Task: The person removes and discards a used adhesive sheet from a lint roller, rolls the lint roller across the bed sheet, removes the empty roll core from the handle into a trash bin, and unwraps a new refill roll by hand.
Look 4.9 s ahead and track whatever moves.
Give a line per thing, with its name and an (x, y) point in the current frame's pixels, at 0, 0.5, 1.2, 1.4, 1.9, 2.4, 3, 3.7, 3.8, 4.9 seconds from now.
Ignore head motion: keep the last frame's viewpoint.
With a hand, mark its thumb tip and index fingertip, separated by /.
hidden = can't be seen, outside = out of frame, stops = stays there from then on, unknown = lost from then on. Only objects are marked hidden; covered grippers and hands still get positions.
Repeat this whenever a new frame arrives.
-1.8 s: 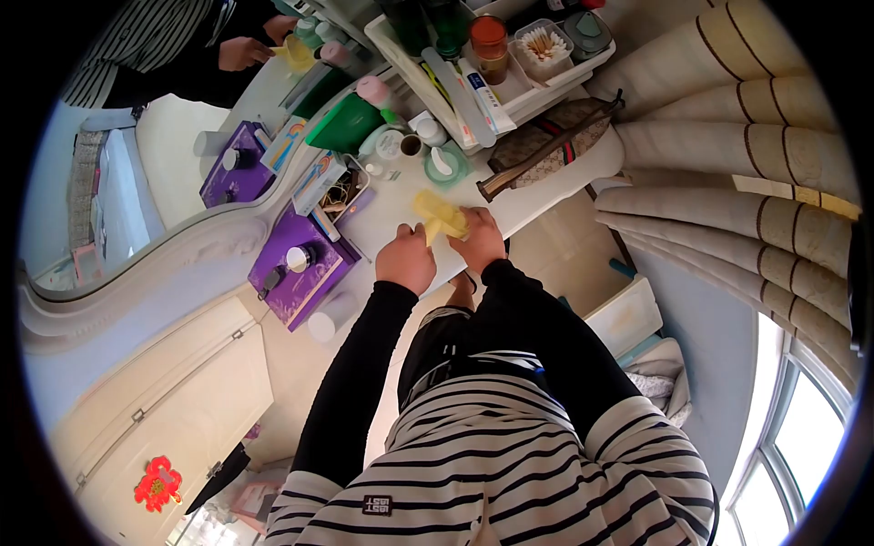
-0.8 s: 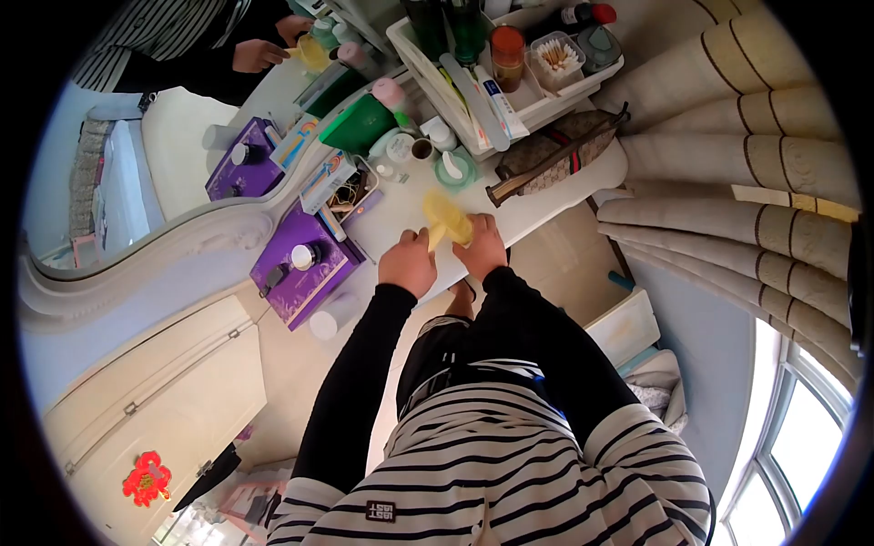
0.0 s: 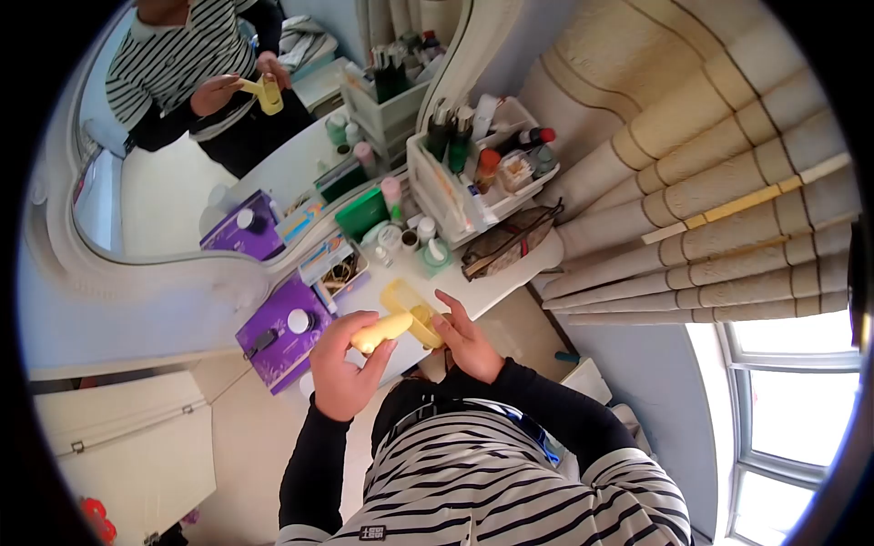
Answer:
yellow lint roller handle: (385, 329) (441, 309) (419, 288) (419, 282) (417, 287) (384, 320) (404, 332) (387, 330) (393, 334) (399, 335)
translucent yellow lint roller cover: (412, 311) (454, 299) (406, 287) (400, 280) (403, 280) (410, 310) (413, 322) (430, 316) (430, 316) (442, 298)
left hand: (382, 344)/(373, 320) (449, 329)/(430, 293) (427, 291)/(414, 281) (422, 288)/(408, 272) (417, 290)/(408, 274) (381, 325)/(377, 312) (406, 340)/(394, 334) (380, 330)/(375, 323) (384, 321)/(378, 308) (424, 303)/(427, 288)
right hand: (435, 320)/(429, 303) (461, 340)/(464, 294) (425, 311)/(430, 290) (419, 307)/(430, 290) (419, 306)/(426, 295) (410, 290)/(403, 309) (407, 309)/(411, 313) (438, 302)/(426, 311) (438, 304)/(427, 310) (448, 303)/(455, 290)

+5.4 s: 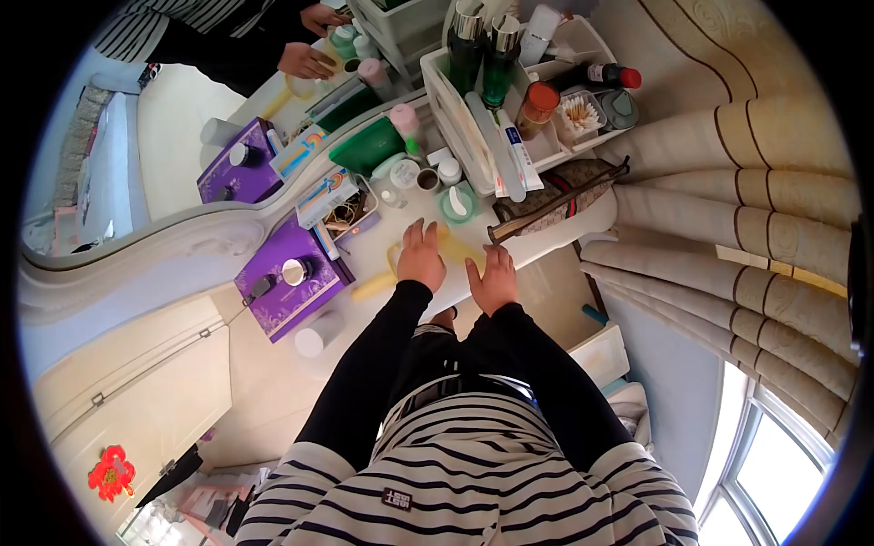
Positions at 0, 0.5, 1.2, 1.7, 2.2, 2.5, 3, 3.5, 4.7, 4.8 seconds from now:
yellow lint roller handle: (377, 284) (377, 284) (377, 284) (377, 284) (391, 284) (389, 279) (370, 305) hidden hidden hidden
white lint roller refill roll: (427, 182) (423, 184) (404, 281) (415, 334) (469, 324) (479, 322) (469, 314) (461, 380) (516, 414) (515, 414)
left hand: (433, 251)/(433, 221) (425, 199)/(423, 187) (336, 308)/(347, 294) (349, 325)/(347, 301) (386, 287)/(379, 262) (379, 290)/(377, 266) (431, 318)/(427, 283) (433, 391)/(429, 321) (455, 423)/(488, 410) (462, 426)/(493, 412)
right hand: (468, 263)/(486, 246) (481, 270)/(505, 245) (459, 300)/(461, 284) (412, 349)/(407, 323) (457, 332)/(470, 308) (469, 332)/(474, 312) (450, 339)/(476, 304) (468, 404)/(482, 340) (493, 436)/(531, 382) (491, 435)/(530, 382)

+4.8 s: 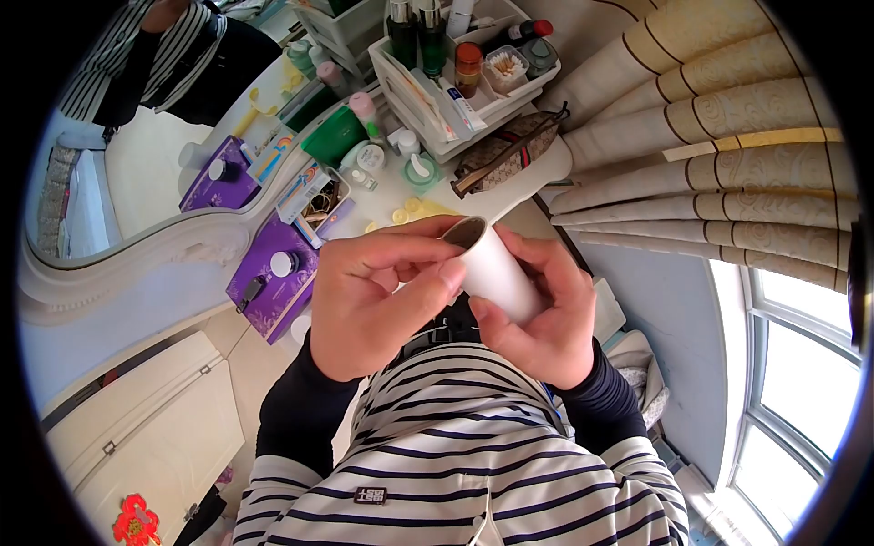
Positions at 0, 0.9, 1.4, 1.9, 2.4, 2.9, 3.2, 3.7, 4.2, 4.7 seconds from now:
white lint roller refill roll: (493, 269) (502, 257) (517, 268) (509, 278) (505, 281) (512, 284) (512, 285) (508, 282) (488, 279) (504, 264)
left hand: (441, 270)/(466, 252) (454, 273)/(450, 226) (460, 272)/(465, 245) (452, 283)/(453, 275) (446, 291)/(445, 279) (451, 292)/(457, 270) (449, 292)/(451, 275) (448, 290)/(447, 283) (443, 281)/(445, 277) (447, 286)/(450, 252)
right hand: (478, 304)/(497, 236) (472, 284)/(527, 228) (490, 276)/(550, 254) (488, 282)/(540, 269) (470, 309)/(534, 257) (485, 288)/(543, 278) (491, 286)/(541, 284) (480, 292)/(540, 270) (467, 318)/(506, 241) (467, 299)/(533, 237)

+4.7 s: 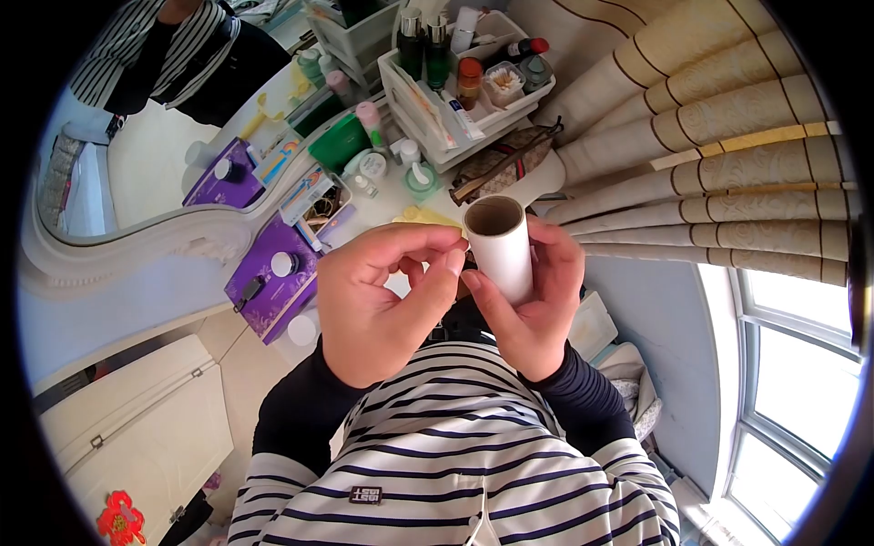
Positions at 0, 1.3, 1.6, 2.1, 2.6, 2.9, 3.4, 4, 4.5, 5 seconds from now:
white lint roller refill roll: (500, 248) (473, 258) (479, 247) (501, 218) (547, 227) (561, 251) (510, 426) (540, 503) outside outside
left hand: (448, 263)/(452, 233) (407, 237)/(420, 240) (400, 234)/(418, 227) (451, 294)/(431, 208) (516, 308)/(489, 214) (510, 311)/(483, 203) (467, 445)/(494, 338) (537, 538)/(567, 464) outside/(557, 523) outside
right hand: (465, 281)/(525, 224) (493, 274)/(467, 212) (519, 226)/(453, 211) (545, 199)/(478, 172) (586, 250)/(550, 170) (600, 283)/(593, 193) (503, 469)/(563, 410) (502, 529)/(547, 514) outside outside

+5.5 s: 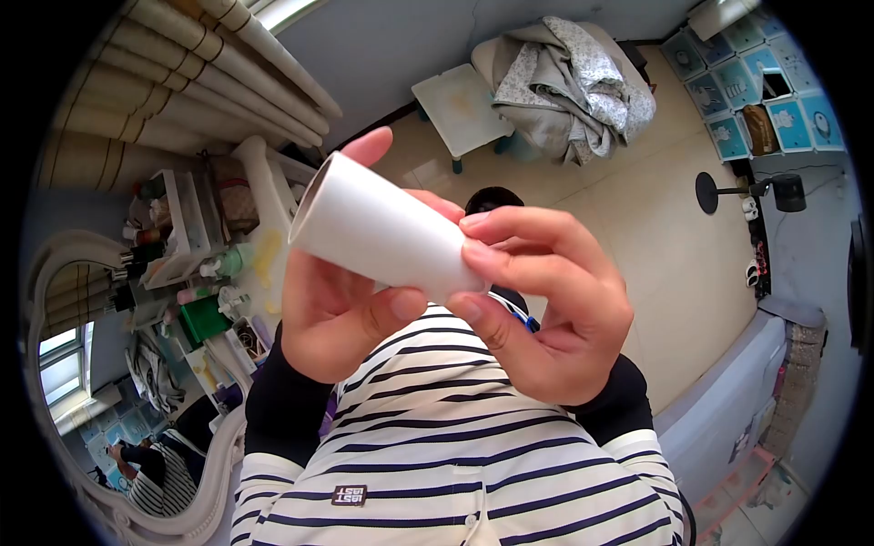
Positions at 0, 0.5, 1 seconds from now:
white lint roller refill roll: (388, 229) (355, 245) (363, 231)
left hand: (427, 297)/(377, 132) (405, 325)/(358, 188) (387, 305)/(364, 176)
right hand: (455, 301)/(468, 258) (430, 292)/(454, 274) (494, 235)/(491, 224)

